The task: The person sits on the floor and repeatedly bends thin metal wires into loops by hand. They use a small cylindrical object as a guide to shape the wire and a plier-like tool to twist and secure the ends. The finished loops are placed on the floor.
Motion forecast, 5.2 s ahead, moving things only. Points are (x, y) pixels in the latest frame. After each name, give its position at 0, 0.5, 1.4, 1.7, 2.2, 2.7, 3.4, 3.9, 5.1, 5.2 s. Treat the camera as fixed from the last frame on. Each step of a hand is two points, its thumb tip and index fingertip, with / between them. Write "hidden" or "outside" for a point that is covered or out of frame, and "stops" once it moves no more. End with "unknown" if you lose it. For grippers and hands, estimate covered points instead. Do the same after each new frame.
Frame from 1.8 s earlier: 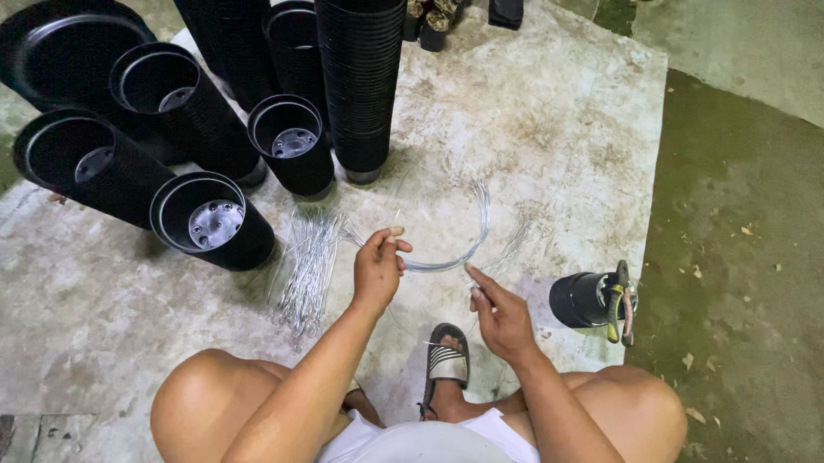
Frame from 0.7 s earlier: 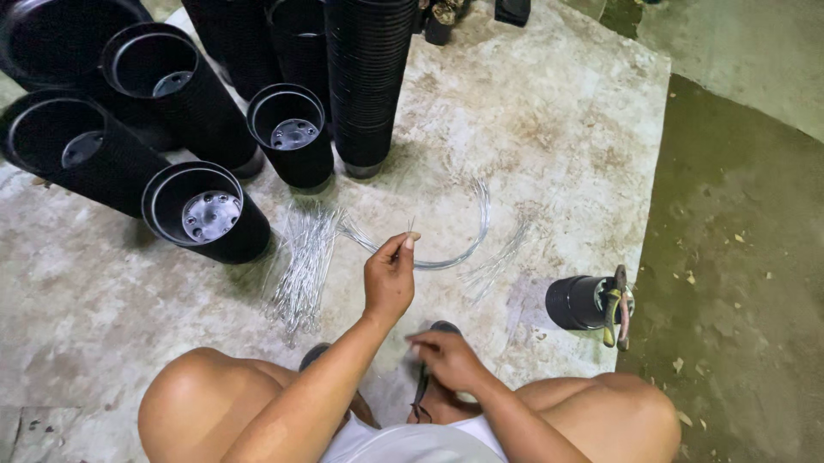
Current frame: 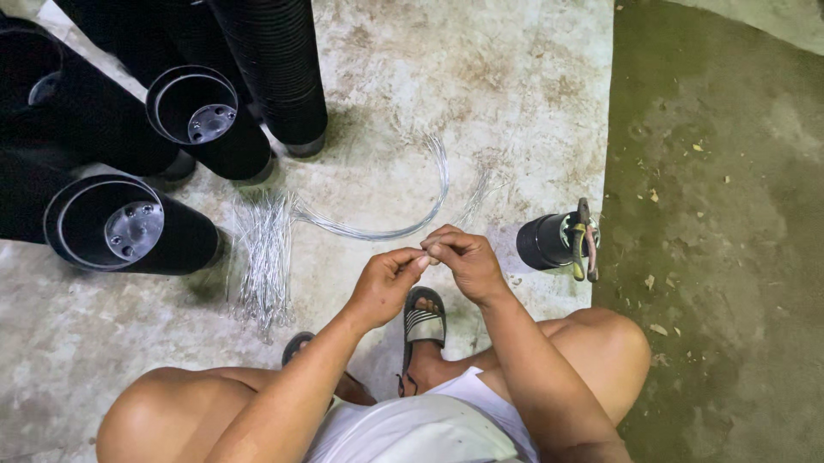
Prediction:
long thin metal wire: (426, 252) (429, 249) (377, 282) (379, 286) (378, 288) (372, 274) (367, 271) (374, 277) (385, 254) (379, 243)
left hand: (425, 262)/(434, 264) (424, 256)/(434, 258) (348, 208)/(362, 210) (349, 207)/(362, 209) (340, 208)/(351, 208) (337, 211)/(347, 210) (327, 210)/(338, 210) (338, 208)/(349, 212) (270, 188)/(285, 190) (287, 193)/(300, 184)
right hand: (433, 249)/(427, 249) (436, 242)/(439, 225) (383, 288)/(376, 280) (387, 281)/(382, 285) (385, 284)/(379, 286) (376, 271)/(374, 276) (369, 281)/(367, 263) (379, 273)/(378, 277) (445, 284)/(443, 281) (444, 275)/(443, 274)

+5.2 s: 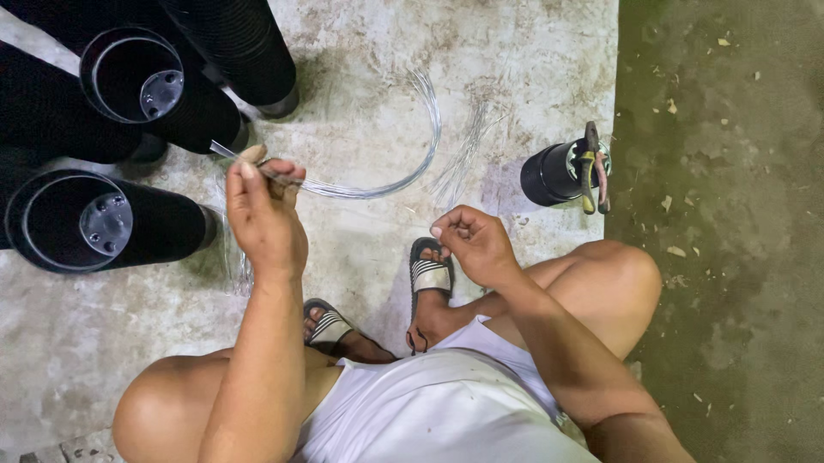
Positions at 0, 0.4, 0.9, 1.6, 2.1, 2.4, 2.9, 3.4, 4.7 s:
long thin metal wire: (360, 208) (393, 211) (405, 227) (406, 231) (416, 231) (421, 234) (427, 234) (432, 234) (422, 234)
left hand: (245, 168)/(260, 154) (413, 227)/(409, 211) (417, 234)/(423, 232) (418, 230)/(420, 227) (415, 238)/(415, 237) (423, 242)/(419, 252) (435, 249)/(434, 263) (436, 261)/(433, 263) (432, 270)/(430, 264)
right hand: (437, 232)/(437, 231) (435, 227)/(434, 228) (429, 238)/(426, 238) (434, 231)/(433, 236) (431, 236)/(429, 237) (436, 247)/(436, 245) (450, 260)/(448, 244) (459, 253)/(459, 263) (457, 259)/(456, 264)

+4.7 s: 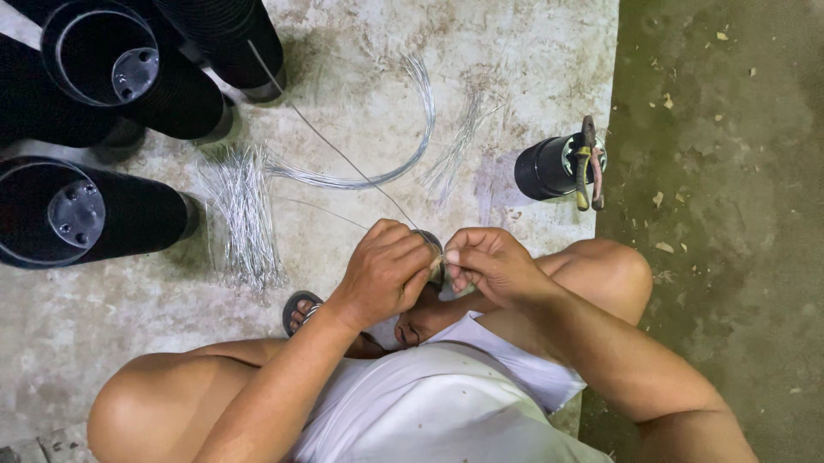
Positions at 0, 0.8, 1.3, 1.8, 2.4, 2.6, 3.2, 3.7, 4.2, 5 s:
long thin metal wire: (418, 229) (431, 236) (430, 235) (447, 247) (509, 196) (499, 178) (398, 100) (396, 93) (371, 75) (370, 64)
left hand: (430, 268)/(427, 262) (435, 256)/(438, 269) (423, 254)/(437, 225) (434, 259)/(436, 254) (423, 248)/(426, 242) (418, 239)/(429, 244) (380, 187)/(396, 193) (381, 187)/(398, 193) (363, 177)/(384, 181) (355, 171)/(373, 172)
right hand: (454, 254)/(452, 259) (449, 261)/(448, 256) (449, 241)/(448, 242) (465, 239)/(477, 252) (600, 130)/(608, 149) (570, 102)/(575, 124) (449, 202)/(453, 206) (445, 199)/(454, 196) (449, 201)/(449, 209) (459, 186)/(448, 197)

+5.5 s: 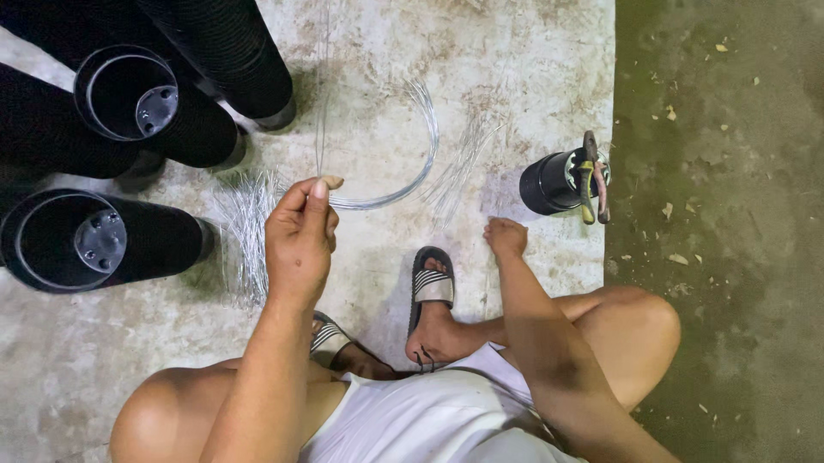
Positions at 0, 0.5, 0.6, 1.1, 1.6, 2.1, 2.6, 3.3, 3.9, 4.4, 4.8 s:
long thin metal wire: (322, 103) (359, 137) (385, 149) (502, 163) (519, 187) (526, 211) (491, 208) (467, 208) (452, 207) (459, 205) (463, 212)
short thin metal wire: (484, 213) (503, 219) (505, 239) (527, 227) (548, 216) (531, 209) (494, 207) (470, 207) (454, 205) (460, 202) (465, 211)
left hand: (321, 186)/(342, 185) (344, 185)/(354, 181) (361, 189)/(371, 186) (425, 227)/(436, 225) (430, 236)/(438, 235) (448, 243)/(456, 248) (448, 253)/(455, 259) (433, 253)/(456, 248) (426, 245)/(453, 242) (428, 248)/(452, 240) (427, 253)/(447, 256)
right hand: (489, 212)/(484, 218) (514, 231)/(512, 226) (514, 243)/(511, 241) (561, 211)/(557, 212) (598, 163)/(587, 162) (620, 149)/(610, 148) (579, 147)/(573, 148) (538, 136)/(538, 138) (524, 124)/(541, 102) (529, 125)/(536, 105) (540, 135)/(538, 113)

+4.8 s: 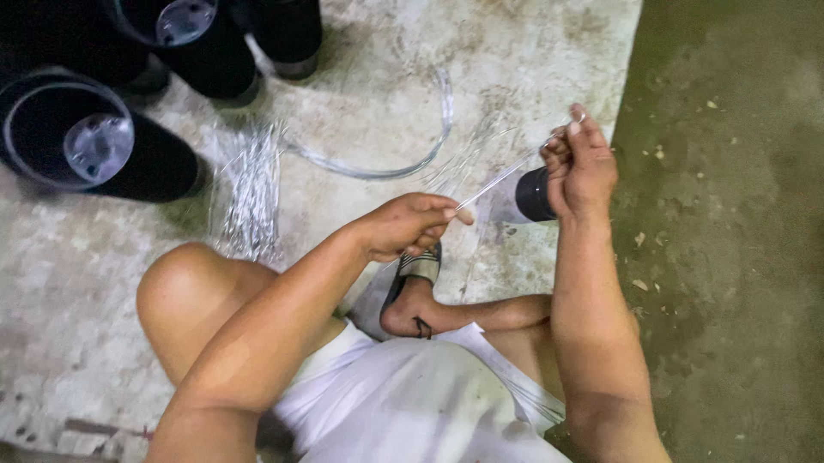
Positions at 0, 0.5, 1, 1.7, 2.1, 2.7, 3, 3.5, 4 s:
long thin metal wire: (489, 186) (499, 202) (481, 196) (450, 203) (453, 205) (446, 209) (450, 205) (446, 220) (447, 222)
short thin metal wire: (492, 185) (506, 198) (489, 192) (475, 198) (472, 200) (467, 208) (469, 206) (463, 220) (465, 226)
left hand: (453, 215)/(469, 224) (451, 227)/(461, 241) (472, 209)/(470, 200) (473, 203)/(471, 199) (472, 208)/(476, 198) (461, 211)/(463, 213) (459, 207)/(460, 212) (459, 225)/(459, 220) (462, 231)/(466, 232)
right hand: (574, 128)/(575, 109) (580, 156)/(570, 148) (527, 177)/(522, 177) (486, 198)/(484, 205) (512, 208)/(497, 198) (486, 216)/(486, 213) (486, 212)/(490, 206) (477, 240)/(483, 234) (473, 230)/(467, 234)

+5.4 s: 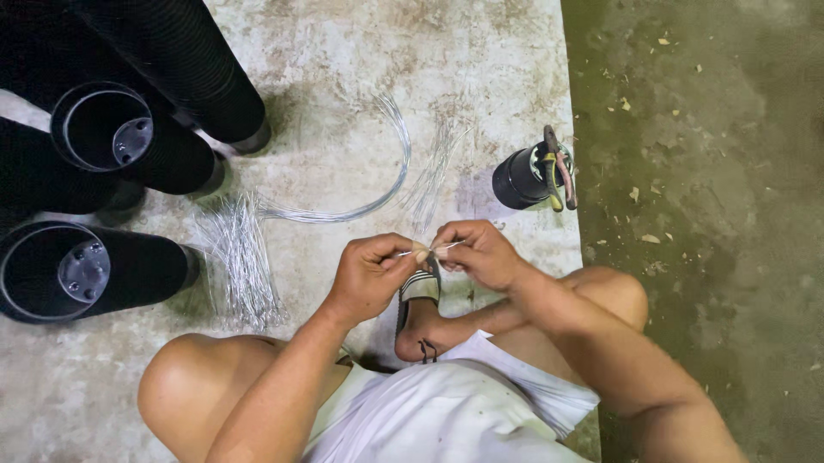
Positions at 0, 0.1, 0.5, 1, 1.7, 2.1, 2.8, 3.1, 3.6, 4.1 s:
long thin metal wire: (408, 253) (404, 251) (413, 261) (415, 269) (415, 264) (418, 265) (421, 276) (423, 274) (425, 282) (433, 286)
short thin metal wire: (426, 251) (424, 251) (434, 258) (436, 268) (437, 265) (442, 268) (443, 278) (444, 273) (450, 285) (457, 290)
left hand: (419, 258)/(424, 255) (417, 253)/(421, 249) (421, 259)/(425, 251) (429, 274)/(432, 272) (425, 264)/(428, 257) (429, 268)/(428, 266) (434, 285)/(430, 279) (431, 279)/(424, 276) (441, 290)/(431, 286) (445, 297)/(441, 292)
right hand: (438, 252)/(433, 254) (439, 253)/(433, 256) (448, 266)/(449, 261) (442, 262)/(442, 270) (444, 276)/(443, 278) (450, 276)/(450, 261) (446, 272)/(448, 288) (458, 282)/(456, 262) (463, 292)/(460, 282) (467, 290)/(467, 301)

